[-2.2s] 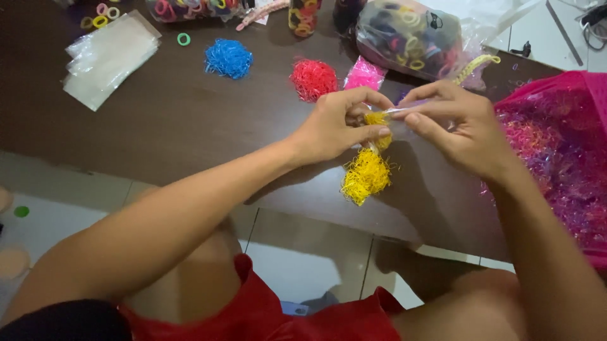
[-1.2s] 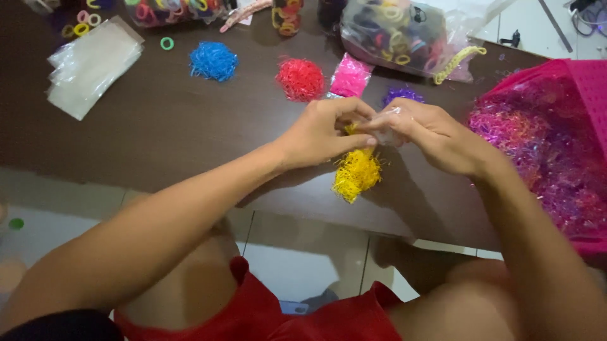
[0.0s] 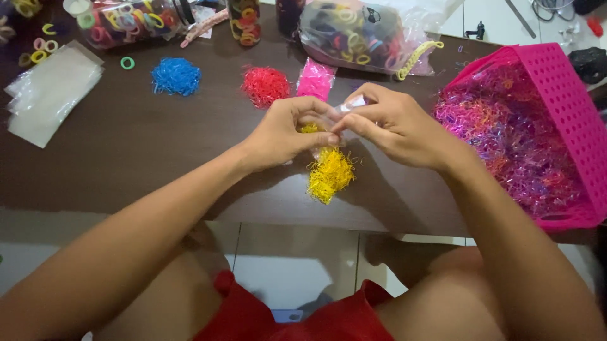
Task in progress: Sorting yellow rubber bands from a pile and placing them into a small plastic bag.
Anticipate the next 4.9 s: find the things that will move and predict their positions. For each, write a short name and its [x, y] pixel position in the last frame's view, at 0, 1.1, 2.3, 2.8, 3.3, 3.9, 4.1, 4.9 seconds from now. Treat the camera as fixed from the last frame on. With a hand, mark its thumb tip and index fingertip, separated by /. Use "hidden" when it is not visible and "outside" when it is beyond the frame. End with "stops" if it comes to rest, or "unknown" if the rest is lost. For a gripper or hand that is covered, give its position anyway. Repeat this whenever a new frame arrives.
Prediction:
left hand: [334, 144]/[337, 116] [340, 156]/[334, 140] [334, 136]/[339, 112] [331, 123]/[335, 117] [323, 126]/[331, 110] [323, 128]/[330, 115] [321, 124]/[327, 114] [335, 137]/[334, 101]
right hand: [350, 121]/[339, 134] [346, 124]/[355, 141] [354, 121]/[366, 126] [360, 109]/[368, 116] [359, 116]/[364, 108] [356, 121]/[351, 107] [360, 115]/[358, 110] [361, 109]/[345, 99]

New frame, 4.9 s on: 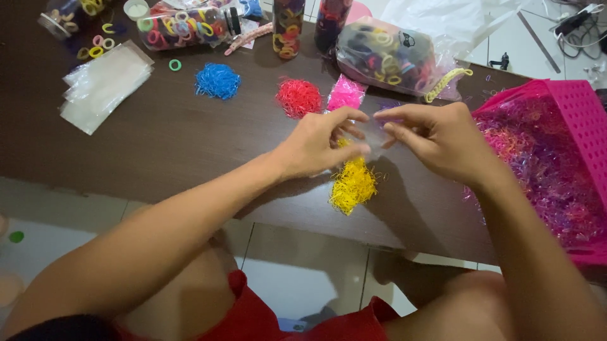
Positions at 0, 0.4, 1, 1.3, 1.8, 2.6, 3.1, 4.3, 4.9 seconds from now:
small clear plastic bag with yellow rubber bands: [360, 138] [357, 137] [318, 92] [316, 94] [325, 106] [362, 152] [361, 151] [340, 125] [339, 126]
left hand: [365, 152]/[366, 118] [350, 158]/[359, 116] [330, 118]/[324, 74] [329, 119]/[324, 75] [331, 128]/[333, 85] [352, 177]/[369, 132] [349, 173]/[368, 132] [331, 146]/[345, 101] [326, 133]/[344, 94]
right hand: [391, 128]/[377, 117] [383, 118]/[370, 107] [395, 177]/[369, 165] [394, 187]/[375, 176] [389, 177]/[387, 172] [395, 139]/[397, 132] [392, 139]/[392, 133] [377, 100]/[379, 100] [363, 121]/[362, 113]

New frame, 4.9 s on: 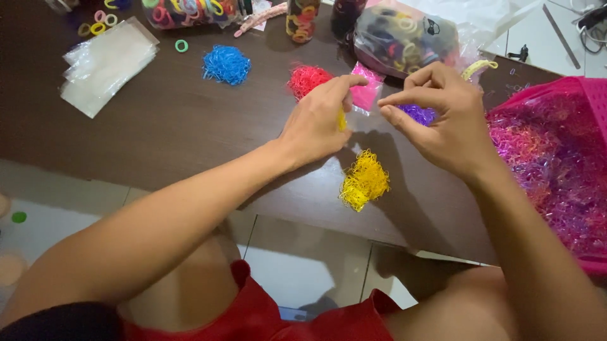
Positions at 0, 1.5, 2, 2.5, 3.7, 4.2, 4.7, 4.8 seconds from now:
small clear plastic bag with yellow rubber bands: [357, 116] [388, 89] [386, 98] [383, 110] [395, 137] [372, 151] [351, 182] [361, 190]
left hand: [342, 123]/[364, 82] [373, 118]/[381, 89] [375, 125]/[382, 105] [377, 131]/[381, 117] unknown
right hand: [384, 112]/[383, 103] [418, 104]/[397, 108] [408, 115]/[388, 119] [412, 109]/[385, 106] [403, 137]/[408, 147] [380, 145]/[383, 160] [363, 182]/[357, 178] [376, 190]/[360, 186]

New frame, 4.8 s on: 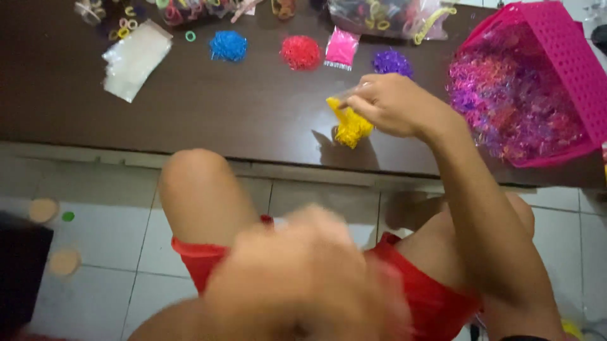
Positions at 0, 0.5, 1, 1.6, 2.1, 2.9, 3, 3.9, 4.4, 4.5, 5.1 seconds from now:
small clear plastic bag with yellow rubber bands: [344, 105] [361, 79] [331, 69] [326, 73] [330, 89] [333, 93] [332, 94] [341, 98] [339, 99] [336, 98] [327, 91]
small pinch of yellow rubber bands: hidden hidden hidden hidden [371, 101] [381, 100] [382, 99] [378, 79] [385, 68] [385, 74] [380, 104]
left hand: [338, 271]/[344, 274] [362, 107]/[366, 52] [339, 85]/[334, 51] [342, 87]/[326, 52] [339, 107]/[335, 69] [340, 105]/[336, 73] [340, 105]/[336, 74] [344, 111]/[341, 78] [343, 111]/[340, 78] [342, 112]/[338, 75] [343, 105]/[326, 71]
right hand: [354, 99]/[345, 105] [382, 65]/[368, 73] [411, 48]/[398, 41] [372, 104]/[369, 101] [378, 104]/[374, 99] [393, 98]/[389, 96] [390, 105]/[388, 95] [380, 78]/[380, 79] [389, 63]/[381, 62] [393, 68]/[385, 61] [388, 107]/[392, 102]

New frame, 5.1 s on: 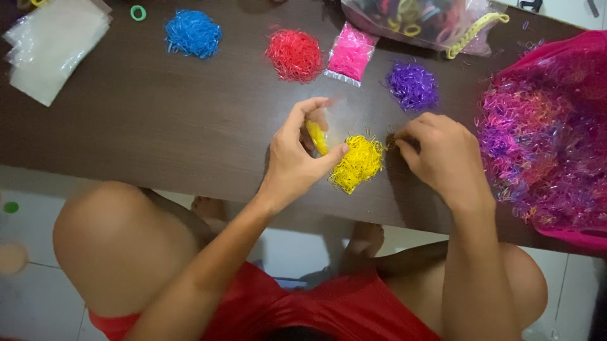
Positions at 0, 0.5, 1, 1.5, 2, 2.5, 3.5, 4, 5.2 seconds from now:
small clear plastic bag with yellow rubber bands: [324, 131] [341, 144] [345, 146] [357, 145] [353, 151] [346, 150] [351, 148] [352, 149] [350, 154]
small pinch of yellow rubber bands: [391, 140] [390, 124] hidden hidden hidden hidden hidden hidden hidden
left hand: [344, 150]/[325, 104] [345, 161]/[342, 117] [346, 161]/[345, 122] [362, 168]/[350, 111] [358, 165]/[355, 151] [346, 139]/[335, 140] [345, 147]/[338, 119] [346, 150]/[344, 126] [357, 163]/[354, 136]
right hand: [400, 145]/[405, 141] [396, 124]/[394, 124] [390, 139]/[380, 136] [376, 153]/[375, 156] [374, 157]/[372, 160] [350, 156]/[355, 146] [367, 148]/[364, 137] [359, 151]/[363, 131] [392, 128]/[403, 123]

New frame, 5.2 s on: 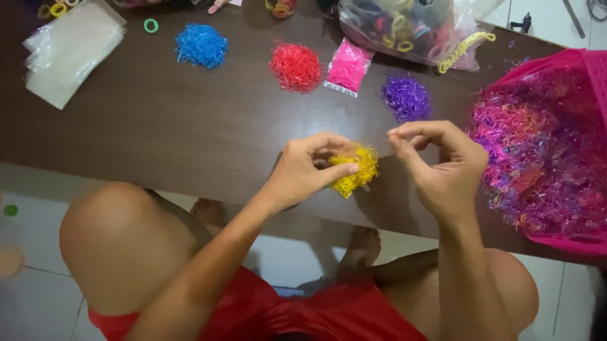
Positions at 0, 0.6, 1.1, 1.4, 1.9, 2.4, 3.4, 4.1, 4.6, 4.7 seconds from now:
small clear plastic bag with yellow rubber bands: [349, 161] [352, 160] [356, 162] [353, 159] [349, 161] [316, 139] [320, 141] [344, 163] [347, 167] [346, 168]
left hand: [356, 170]/[354, 145] [353, 171]/[357, 151] [347, 174]/[354, 154] [367, 177]/[354, 132] [345, 166]/[353, 131] [333, 150]/[315, 104] [336, 152]/[320, 107] [353, 176]/[353, 130] [352, 186]/[361, 136] [350, 188]/[360, 137]
right hand: [389, 137]/[400, 132] [394, 138]/[393, 144] [389, 170]/[388, 154] [388, 176]/[387, 142] [383, 171]/[383, 143] [402, 150]/[390, 131] [390, 158]/[399, 157] [375, 151]/[377, 147] [385, 153]/[380, 152] [390, 147]/[378, 153]

